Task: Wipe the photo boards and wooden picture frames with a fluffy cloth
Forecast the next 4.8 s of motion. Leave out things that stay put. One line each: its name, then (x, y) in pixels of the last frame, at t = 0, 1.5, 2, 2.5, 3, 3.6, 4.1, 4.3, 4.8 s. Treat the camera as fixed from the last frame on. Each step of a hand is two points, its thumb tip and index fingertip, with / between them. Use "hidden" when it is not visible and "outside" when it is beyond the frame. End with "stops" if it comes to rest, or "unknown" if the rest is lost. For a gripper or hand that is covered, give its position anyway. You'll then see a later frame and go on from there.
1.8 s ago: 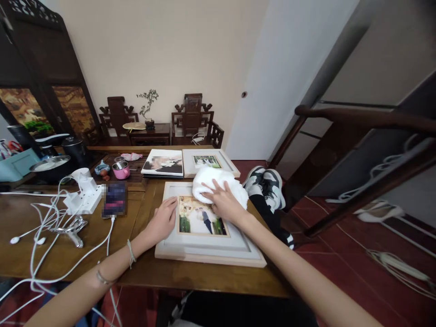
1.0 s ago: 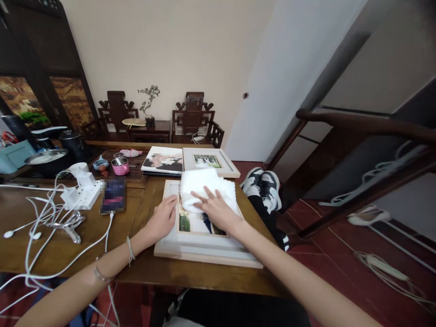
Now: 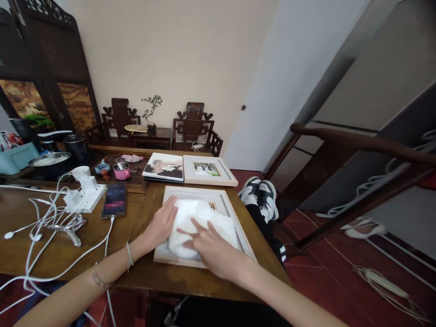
white fluffy cloth: (201, 229) (246, 249) (237, 195) (206, 192) (256, 240) (237, 207) (224, 209) (222, 197) (225, 220)
left hand: (176, 208)/(178, 199) (168, 217)/(182, 208) (169, 216)/(182, 207) (171, 216)/(183, 208) (169, 217)/(181, 206) (172, 216)/(181, 207) stops
right hand: (209, 251)/(178, 246) (259, 282)/(223, 272) (239, 204)/(222, 200) (198, 200)/(193, 200) (269, 262)/(238, 258) (240, 223)/(222, 220) (230, 228)/(207, 213) (223, 213)/(208, 208) (232, 242)/(207, 229)

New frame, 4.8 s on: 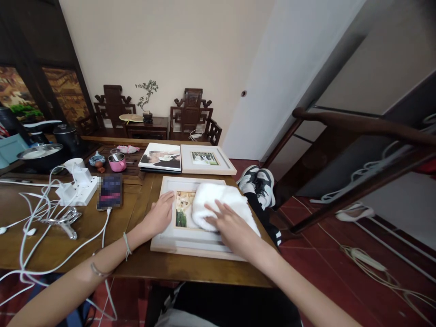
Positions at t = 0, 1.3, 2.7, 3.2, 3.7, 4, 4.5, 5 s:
white fluffy cloth: (223, 209) (213, 233) (194, 189) (201, 232) (251, 237) (201, 234) (249, 229) (187, 181)
left hand: (170, 206)/(178, 198) (170, 207)/(177, 197) (180, 202)/(174, 184) (169, 203)/(174, 192) (172, 205)/(176, 197) (171, 204)/(176, 196) (175, 208)/(178, 198) (175, 207)/(178, 198)
right hand: (229, 230)/(204, 218) (228, 257)/(191, 256) (190, 210)/(171, 205) (213, 262)/(176, 257) (268, 270)/(223, 264) (218, 267)/(179, 263) (271, 258)/(242, 256) (188, 192)/(172, 187)

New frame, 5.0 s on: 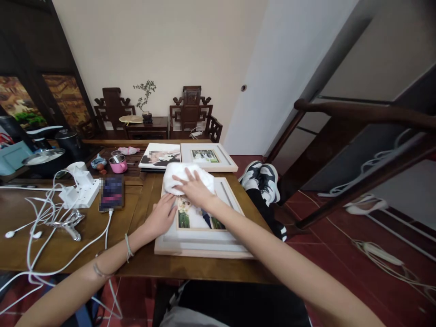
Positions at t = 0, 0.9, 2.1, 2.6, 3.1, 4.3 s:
white fluffy cloth: (187, 180) (226, 205) (219, 201) (222, 172) (231, 234) (217, 180)
wooden frame with golden-toned wedding photo: (201, 212) (201, 212) (201, 212) (195, 204) stops
left hand: (177, 205)/(179, 197) (176, 206)/(180, 197) (165, 205)/(176, 193) (163, 203)/(173, 190) (166, 202)/(176, 193) (167, 202)/(175, 193)
right hand: (189, 191)/(173, 186) (232, 228)/(204, 210) (225, 220)/(197, 210) (235, 188)/(209, 179) (260, 271)/(213, 253) (218, 196)/(203, 183)

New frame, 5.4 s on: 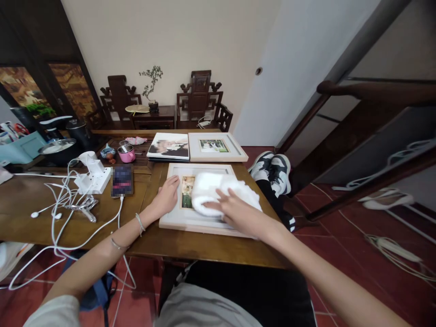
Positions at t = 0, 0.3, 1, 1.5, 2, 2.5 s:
white fluffy cloth: (223, 195) (230, 212) (221, 214) (210, 169) (208, 186) (206, 199)
left hand: (174, 190)/(182, 181) (172, 189)/(181, 179) (173, 188)/(182, 177) (174, 188)/(183, 178) (180, 182)/(184, 175) (180, 181)/(181, 172)
right hand: (228, 213)/(201, 205) (256, 222)/(218, 206) (243, 234)/(202, 226) (209, 186)/(188, 178) (222, 200)/(191, 199) (219, 217)/(185, 217)

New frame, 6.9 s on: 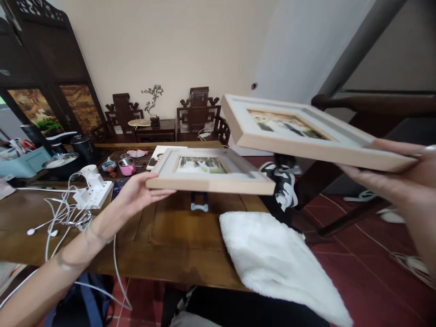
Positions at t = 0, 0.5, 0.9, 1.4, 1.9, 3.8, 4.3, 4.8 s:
white fluffy cloth: (279, 262) (279, 262) (279, 262) (279, 262) (276, 256) (247, 223) (245, 225) (288, 198)
wooden frame with golden-toned wedding photo: (293, 127) (252, 145) (232, 153) (215, 160) stops
wooden frame with green garden wedding photo: (202, 166) (186, 215) (185, 219) (184, 214) (184, 206) (200, 206) stops
left hand: (160, 176)/(166, 171) (135, 242)/(134, 238) (136, 245)/(136, 243) (138, 240)/(141, 236) (145, 231)/(150, 225) (226, 197)/(229, 192) (225, 200)/(227, 190) unknown

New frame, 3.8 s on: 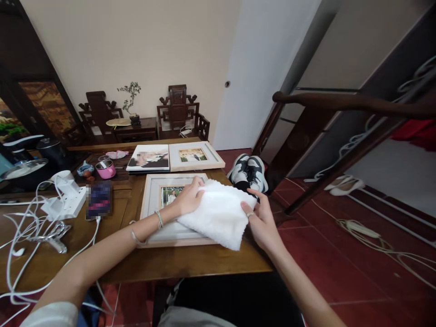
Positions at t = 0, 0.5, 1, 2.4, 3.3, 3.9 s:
white fluffy cloth: (217, 213) (214, 215) (233, 185) (205, 175) (179, 177) (219, 211)
right hand: (242, 200)/(246, 190) (230, 250)/(236, 249) (251, 166)/(252, 180) (211, 186)/(196, 182) (184, 186)/(171, 189) (237, 225)/(212, 223)

